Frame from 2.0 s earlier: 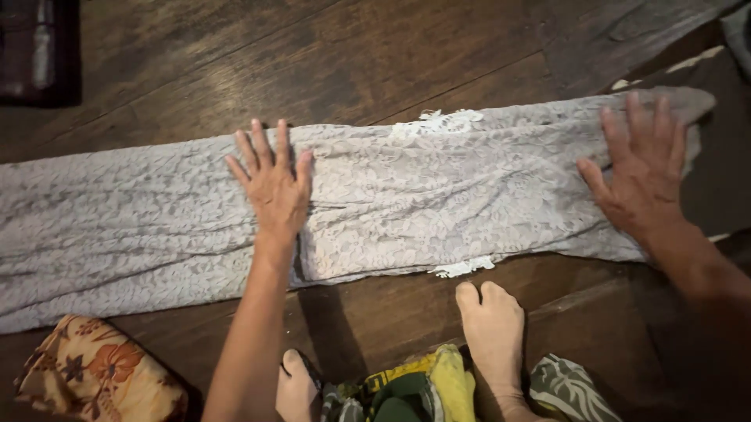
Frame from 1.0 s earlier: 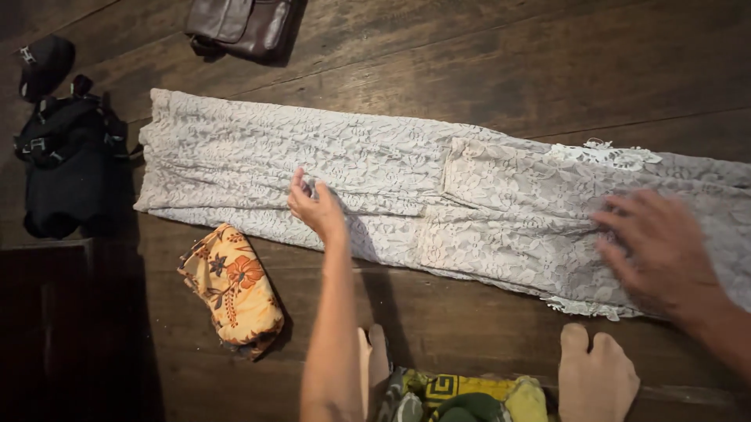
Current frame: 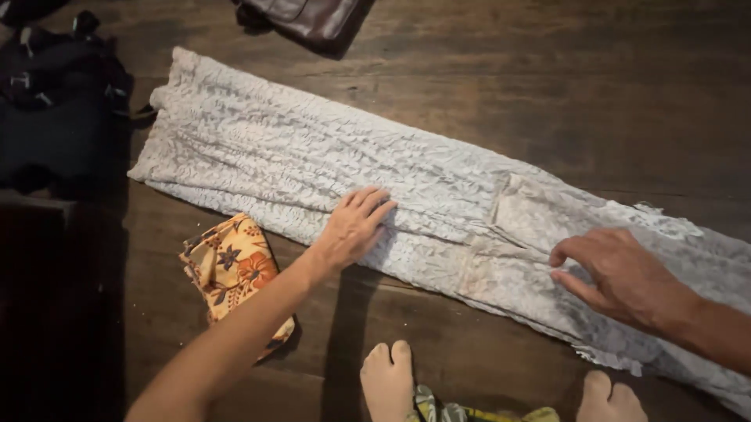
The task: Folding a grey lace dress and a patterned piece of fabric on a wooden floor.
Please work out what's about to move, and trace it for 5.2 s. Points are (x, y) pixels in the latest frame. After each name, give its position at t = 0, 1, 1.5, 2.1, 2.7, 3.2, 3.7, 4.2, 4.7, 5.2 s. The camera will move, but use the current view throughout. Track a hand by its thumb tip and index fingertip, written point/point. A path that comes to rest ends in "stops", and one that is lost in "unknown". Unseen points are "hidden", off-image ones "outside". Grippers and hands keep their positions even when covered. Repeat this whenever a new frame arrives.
grey lace dress: (469, 223) (448, 203) (445, 198) (431, 171) (425, 166) (424, 166) (411, 157) (419, 161) (409, 158) (407, 156)
left hand: (381, 232)/(392, 203) (381, 197)/(391, 189) (342, 181)/(348, 171) (326, 196)/(324, 175) (227, 143)/(224, 149) (213, 129)/(223, 125) (194, 150)/(136, 142) (224, 106)/(202, 113) (215, 102)/(175, 91) (203, 97)/(207, 101)
right hand: (561, 275)/(559, 259) (477, 256)/(469, 239) (482, 265)/(474, 238) (485, 250)/(489, 236) (463, 236)/(468, 223) (461, 235)/(462, 219) (469, 236)/(465, 217) (473, 240)/(469, 223) (472, 239)/(470, 221) (477, 232)/(473, 233)

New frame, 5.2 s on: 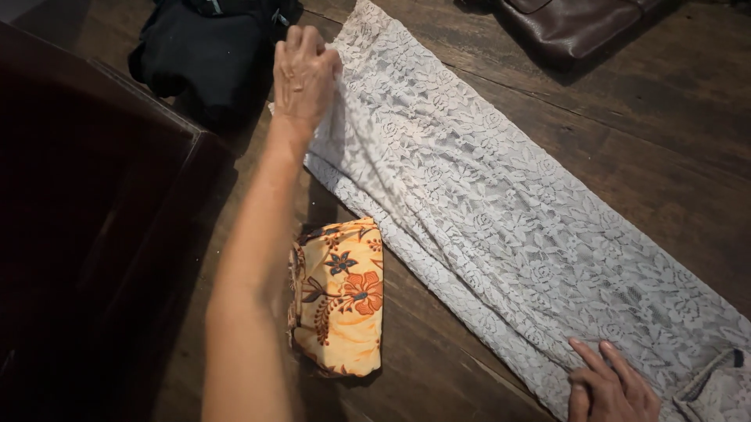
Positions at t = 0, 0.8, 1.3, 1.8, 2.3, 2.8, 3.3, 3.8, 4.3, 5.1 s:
grey lace dress: (528, 234) (631, 339) (631, 339) (631, 339) (631, 339) (631, 339) (672, 356) (709, 381) (744, 410) outside
left hand: (333, 72)/(336, 79) (396, 129)/(375, 88) (411, 209)/(397, 172) (512, 272)/(525, 233) (519, 266)/(533, 231) (570, 316)/(583, 274) (684, 398)/(678, 378) (708, 379)/(705, 371) outside/(683, 405) outside
right hand: (582, 377)/(578, 378) (572, 378)/(569, 357) (571, 370)/(574, 349) (574, 359)/(585, 342) (716, 417)/outside outside outside outside outside outside

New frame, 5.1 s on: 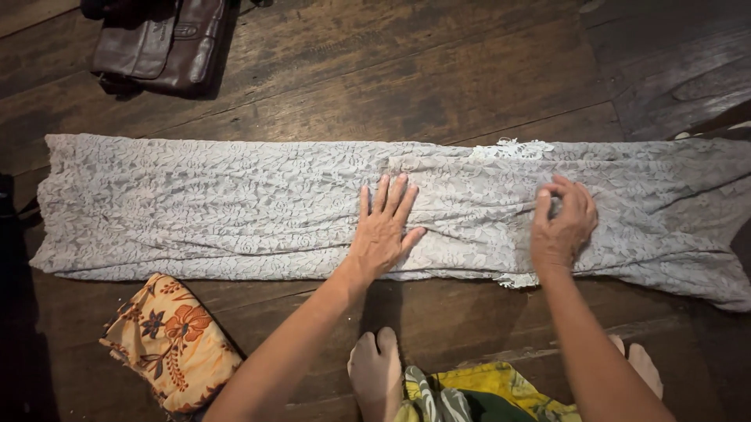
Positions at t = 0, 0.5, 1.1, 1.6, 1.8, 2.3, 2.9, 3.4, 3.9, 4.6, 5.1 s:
grey lace dress: (393, 211) (393, 211) (371, 217) (392, 213) (406, 206) (420, 202) (354, 195) (364, 189) (370, 196) stops
left hand: (424, 229)/(413, 186) (425, 227)/(414, 184) (418, 226)/(408, 187) (473, 216)/(461, 176) (508, 241)/(504, 191) (372, 214)/(381, 178) (229, 218)/(259, 202) (219, 203)/(226, 207) (201, 235)/(185, 236) (281, 227)/(252, 201) (373, 185)/(343, 145)
right hand: (547, 192)/(551, 189) (641, 244)/(630, 222) (603, 199)/(599, 179) (545, 299)/(566, 259) (465, 380)/(487, 337) (329, 382)/(331, 346) (393, 243)/(394, 209) (461, 247)/(454, 232) (464, 246)/(466, 231) (454, 208)/(478, 170) (425, 179)/(455, 136)

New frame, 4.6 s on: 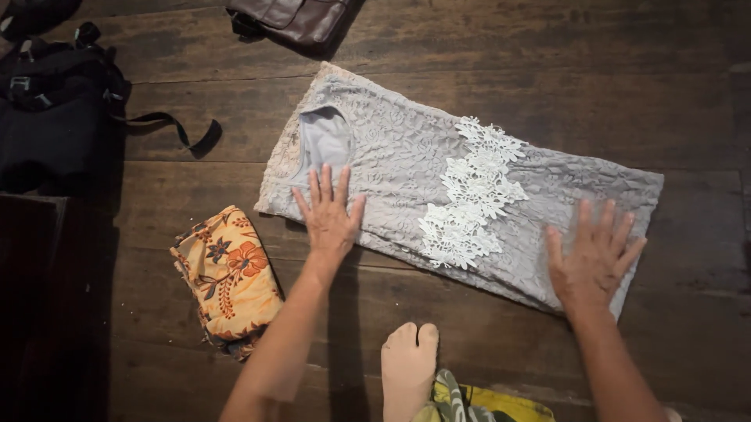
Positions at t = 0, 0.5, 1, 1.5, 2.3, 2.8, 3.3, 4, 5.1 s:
grey lace dress: (464, 197) (464, 197) (464, 197) (464, 197) (464, 197) (464, 197) (452, 204) (501, 221) (528, 224)
left hand: (364, 198)/(346, 167) (471, 183)/(456, 136) (418, 148)/(408, 112) (422, 170)/(413, 132) (473, 221)/(472, 181) (471, 225)/(471, 184) (524, 254)/(519, 205) (344, 212)/(317, 186) (357, 194)/(343, 184)
right hand: (548, 231)/(585, 199) (529, 192)/(575, 158) (525, 192)/(554, 165) (531, 193)/(556, 168) (549, 196)/(585, 170) (656, 226)/(700, 214) (597, 256)/(611, 252) (664, 277)/(682, 272) (451, 245)/(458, 219)

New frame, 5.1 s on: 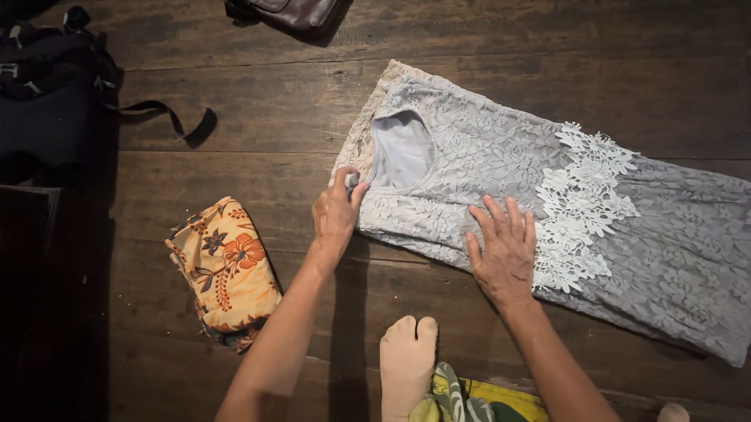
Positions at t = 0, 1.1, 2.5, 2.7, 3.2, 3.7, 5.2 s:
grey lace dress: (546, 211) (552, 209) (552, 208) (538, 194) (531, 181) (527, 181) (509, 141)
left hand: (366, 183)/(350, 172) (419, 107)/(413, 102) (402, 229)/(446, 227) (394, 147)/(425, 133) (462, 263)/(489, 217) (469, 288)/(519, 294) (427, 207)/(421, 211)
right hand: (467, 235)/(475, 208) (468, 236)/(475, 206) (649, 200)/(692, 167) (643, 229)/(689, 218) (634, 224)/(651, 195) (644, 274)/(590, 240) (588, 217)/(590, 213)

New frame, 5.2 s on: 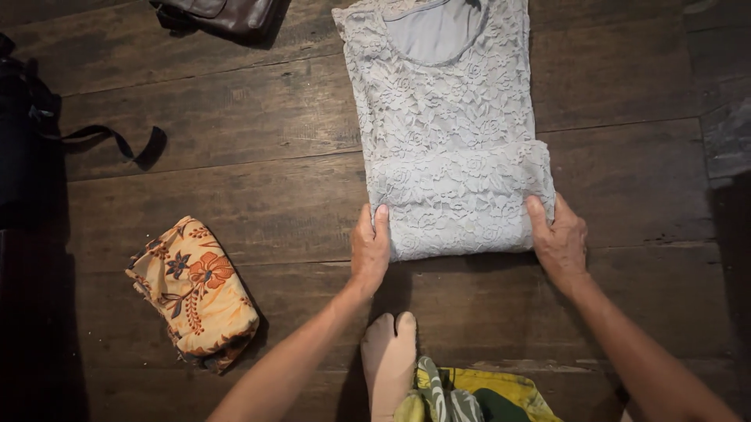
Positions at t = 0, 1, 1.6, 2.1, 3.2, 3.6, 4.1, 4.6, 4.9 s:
grey lace dress: (449, 135) (443, 135) (442, 137) (446, 80) (448, 138) (446, 162) stops
left hand: (382, 208)/(379, 213) (385, 218)/(385, 197) (399, 224)/(373, 193) (408, 169)/(364, 121) (379, 235)/(413, 214) (357, 255)/(394, 245) (410, 182)/(422, 175) (398, 156)/(405, 149) (397, 155)/(408, 148)
right hand: (532, 199)/(536, 195) (528, 203)/(547, 182) (533, 203)/(547, 183) (503, 158)/(536, 127) (527, 223)/(494, 202) (538, 260)/(509, 246) (476, 201)/(478, 194) (496, 165)/(493, 169) (497, 165)/(493, 170)

